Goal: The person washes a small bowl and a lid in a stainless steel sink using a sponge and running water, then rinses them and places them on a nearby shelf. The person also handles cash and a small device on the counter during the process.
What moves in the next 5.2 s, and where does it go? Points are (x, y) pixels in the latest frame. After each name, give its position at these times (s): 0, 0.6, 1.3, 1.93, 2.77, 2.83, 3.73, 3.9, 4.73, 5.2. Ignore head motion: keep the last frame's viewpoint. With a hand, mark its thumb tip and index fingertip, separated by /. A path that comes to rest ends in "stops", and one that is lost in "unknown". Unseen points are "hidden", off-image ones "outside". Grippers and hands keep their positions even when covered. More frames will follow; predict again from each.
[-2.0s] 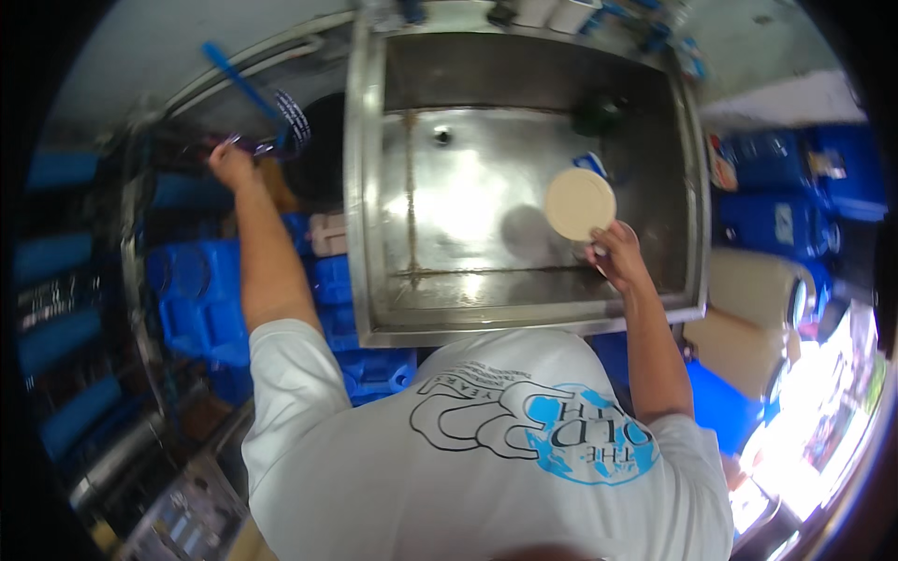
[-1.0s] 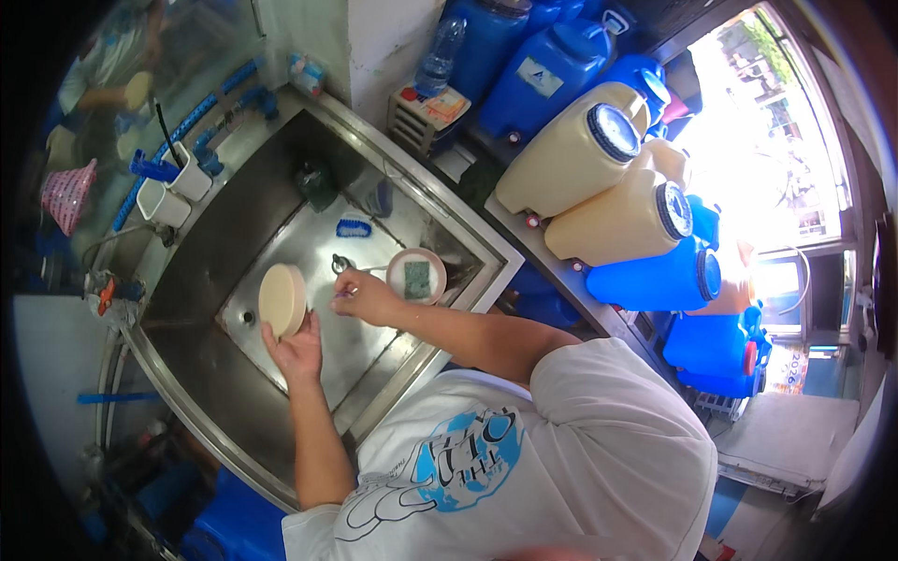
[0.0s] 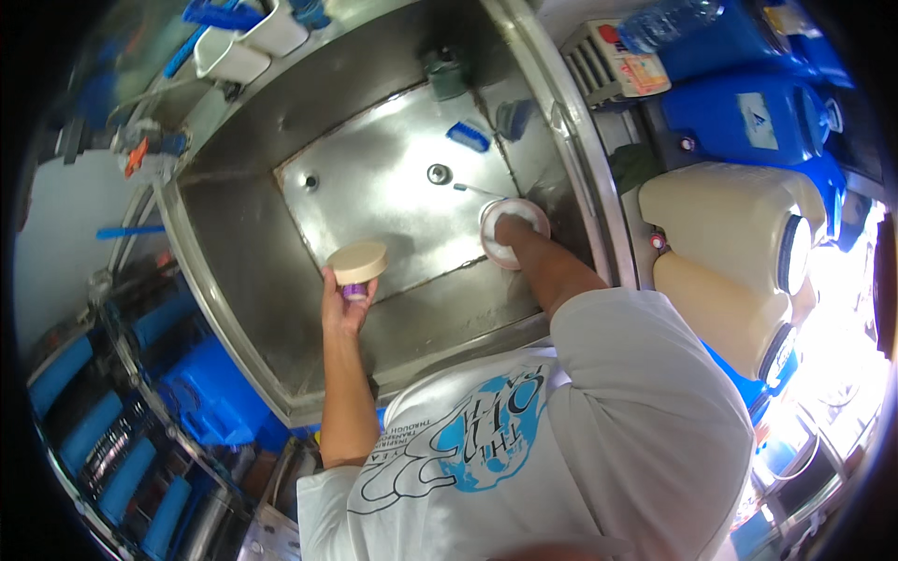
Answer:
round beige lid: (356, 262) (357, 243) (390, 165) (395, 164) (397, 182) (421, 173) (437, 210) (458, 240) (399, 233) (399, 233)
small purple cap: (355, 290) hidden hidden hidden hidden hidden hidden (399, 233) (446, 253) (446, 253)
yellow and green sponge: hidden (505, 230) (371, 208) (343, 223) (334, 215) (347, 217) (475, 238) (475, 221) (477, 240) (469, 230)
left hand: (322, 268)/(342, 260) (327, 250)/(342, 233) (347, 179)/(387, 159) (334, 181)/(368, 166) (357, 168)/(404, 156) (350, 163)/(403, 153) (382, 192)/(404, 192) (400, 233)/(403, 229) (388, 207)/(373, 188) (161, 142)/(142, 151)
right hand: (494, 225)/(505, 218) (499, 211)/(501, 206) (382, 197)/(404, 153) (369, 218)/(370, 188) (348, 215)/(366, 191) (349, 215)/(369, 196) (449, 220)/(449, 205) (454, 248)/(473, 218) (451, 220)/(458, 188) (331, 131)/(317, 142)

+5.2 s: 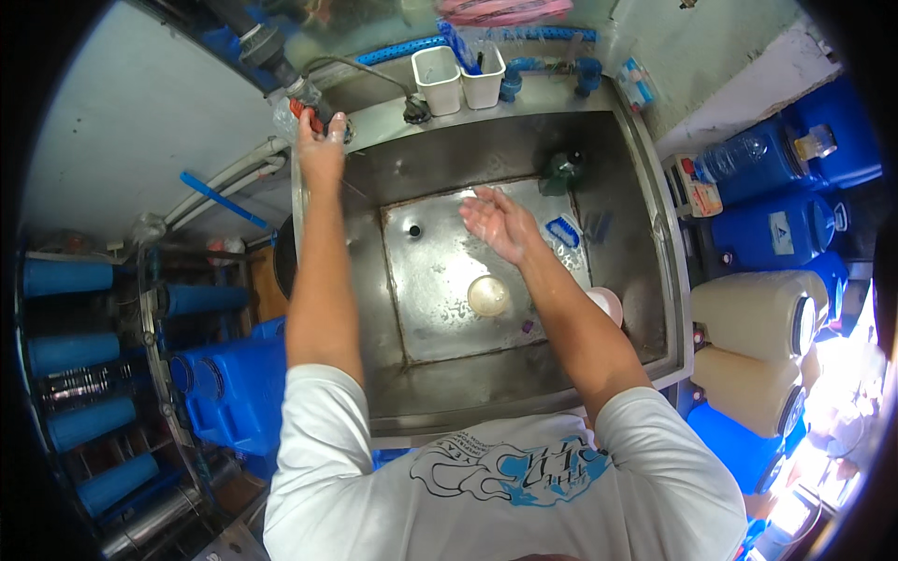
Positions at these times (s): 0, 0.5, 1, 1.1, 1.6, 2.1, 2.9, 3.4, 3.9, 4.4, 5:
yellow and green sponge: (552, 310) (547, 300) (542, 290) stops
left hand: (339, 115)/(305, 113) (534, 181)/(526, 181) (513, 198)/(506, 173) (515, 179)/(517, 168) (516, 189)/(514, 175) (523, 174)/(523, 163) (373, 132)/(392, 135) (320, 94)/(332, 95) (458, 267)/(475, 259) (508, 242)/(509, 217) (487, 288)/(482, 268)
right hand: (497, 187)/(476, 192) (504, 195)/(491, 195) (479, 175)/(473, 170) (510, 167)/(500, 165) (502, 181)/(493, 180) (513, 169)/(501, 168) (472, 223)/(478, 222) (528, 266)/(529, 262) (620, 479)/(619, 478) (670, 359)/(671, 363) (703, 207)/(702, 206)

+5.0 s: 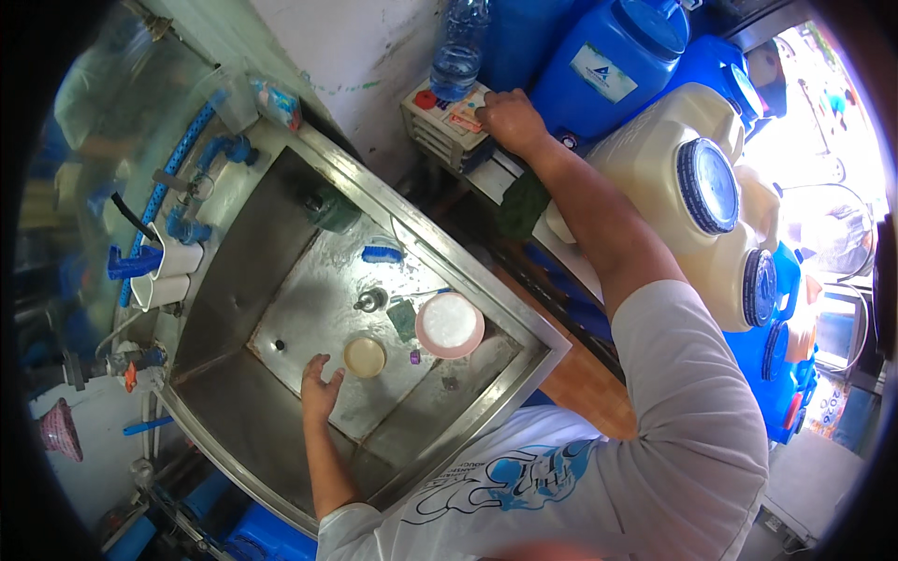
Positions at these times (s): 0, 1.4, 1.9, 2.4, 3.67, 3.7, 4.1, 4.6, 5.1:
orange banknote: (466, 115) (645, 508) (704, 489) (795, 460) (827, 377) (828, 372) (835, 303) (834, 325) (836, 359)
left hand: (340, 371)/(326, 356) (716, 422)/(729, 403) (806, 403)/(814, 382) (797, 380)/(793, 357) (776, 345)/(770, 329) (777, 345)/(770, 328) (687, 459)/(674, 457) (692, 434)/(680, 425) (660, 431)/(646, 425)
right hand: (487, 122)/(487, 120) (639, 505)/(635, 506) (692, 490)/(689, 491) (784, 452)/(785, 441) (820, 353)/(818, 346) (821, 347)/(819, 340) (827, 289)/(827, 285) (828, 304)/(824, 299) (829, 347)/(827, 345)

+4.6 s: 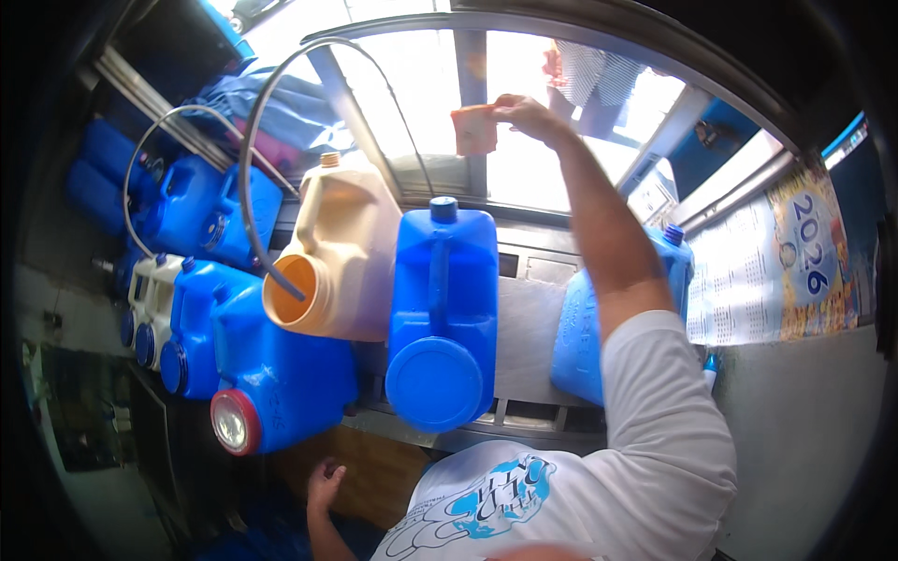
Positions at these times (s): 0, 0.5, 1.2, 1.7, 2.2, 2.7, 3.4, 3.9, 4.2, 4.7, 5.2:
orange banknote: (474, 129) (699, 142) (673, 132) (633, 95) (633, 95) (633, 95) (633, 95) (612, 168) stops
left hand: (344, 470)/(332, 461) (345, 470)/(336, 464) (335, 467)/(325, 463) (230, 443)/(219, 440) (227, 443)/(216, 439) (229, 448)/(218, 443) (223, 448)/(211, 440) (185, 442)/(170, 428) (193, 444)/(179, 432) (200, 443)/(187, 431) (201, 448)/(190, 434)
right hand: (492, 112)/(491, 115) (704, 141)/(701, 144) (687, 129)/(687, 139) (653, 187)/(655, 188) (639, 203)/(642, 200) (638, 205)/(642, 203) (637, 204)/(639, 204) (627, 177)/(631, 181) stops

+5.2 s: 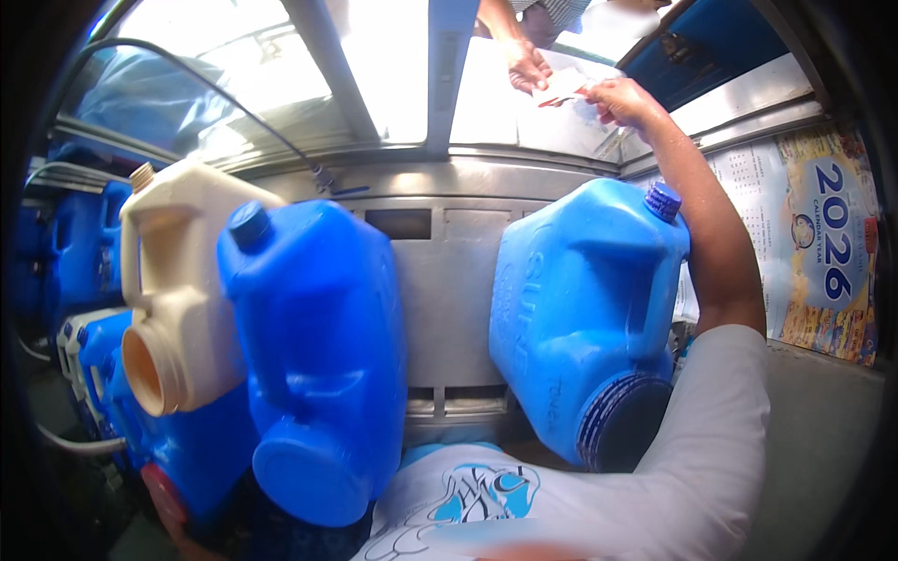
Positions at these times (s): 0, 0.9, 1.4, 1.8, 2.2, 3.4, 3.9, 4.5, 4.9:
orange banknote: (560, 90) (561, 81) (563, 74) (641, 84) (436, 538) (102, 504) (77, 446) (67, 421) (74, 414)
left hand: (173, 494)/(160, 483) (218, 520)/(206, 511) (217, 514)/(212, 508) (224, 506)/(221, 500) (276, 504)/(265, 501) (123, 463)/(125, 459) (97, 418)/(97, 416) (94, 387)/(93, 385) (114, 382)/(115, 378)
right hand: (581, 98)/(584, 105) (582, 82)/(579, 80) (578, 75)/(577, 75) (634, 71)/(639, 75) (530, 410)/(558, 399) (115, 450)/(111, 445) (120, 363)/(120, 358) (129, 371)/(129, 364) (131, 373)/(130, 366)

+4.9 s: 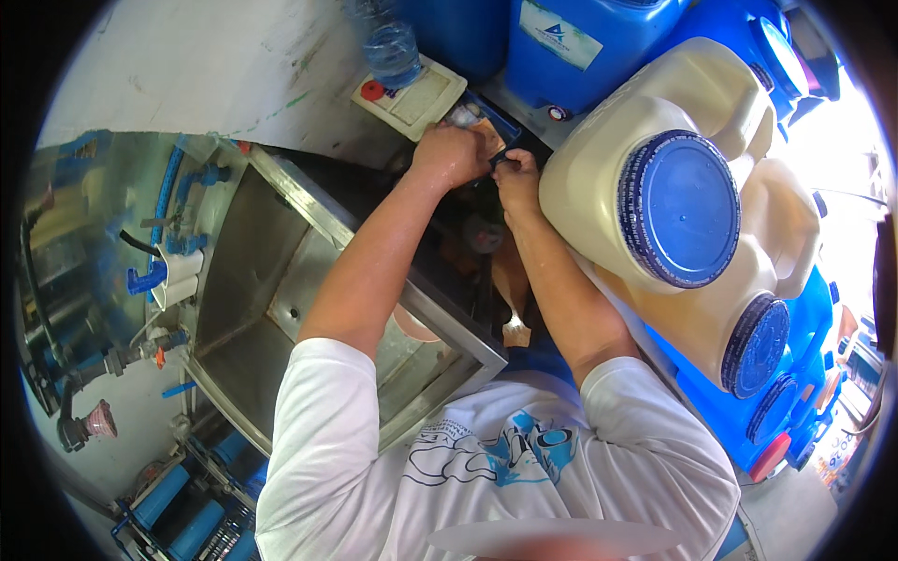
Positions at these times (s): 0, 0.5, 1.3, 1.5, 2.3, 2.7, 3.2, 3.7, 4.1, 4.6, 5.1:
small blue banknote drawer: (485, 129) (483, 138) (479, 142) (480, 142) (478, 144) (462, 136) (451, 126) hidden hidden hidden hidden
silver coins: hidden hidden hidden hidden hidden (459, 95) (374, 126) (356, 156) (368, 146) (369, 142) (605, 414)
left hand: (481, 151)/(477, 141) (472, 141)/(464, 137) (477, 132)/(464, 127) (480, 129)/(469, 122) (464, 131)/(459, 121) (458, 93)/(458, 102) (366, 130)/(373, 126) (348, 157)/(348, 148) (366, 152)/(358, 139) (359, 147)/(354, 126) (602, 410)/(608, 416)
right hand: (497, 161)/(505, 153) (493, 163)/(502, 155) (489, 164)/(499, 157) (490, 164)/(500, 156) (489, 165)/(499, 157) (478, 153)/(488, 144) (473, 134)/(478, 125) (489, 149)/(501, 138) (481, 144)/(485, 138) (464, 141)/(473, 134) (601, 428)/(596, 421)

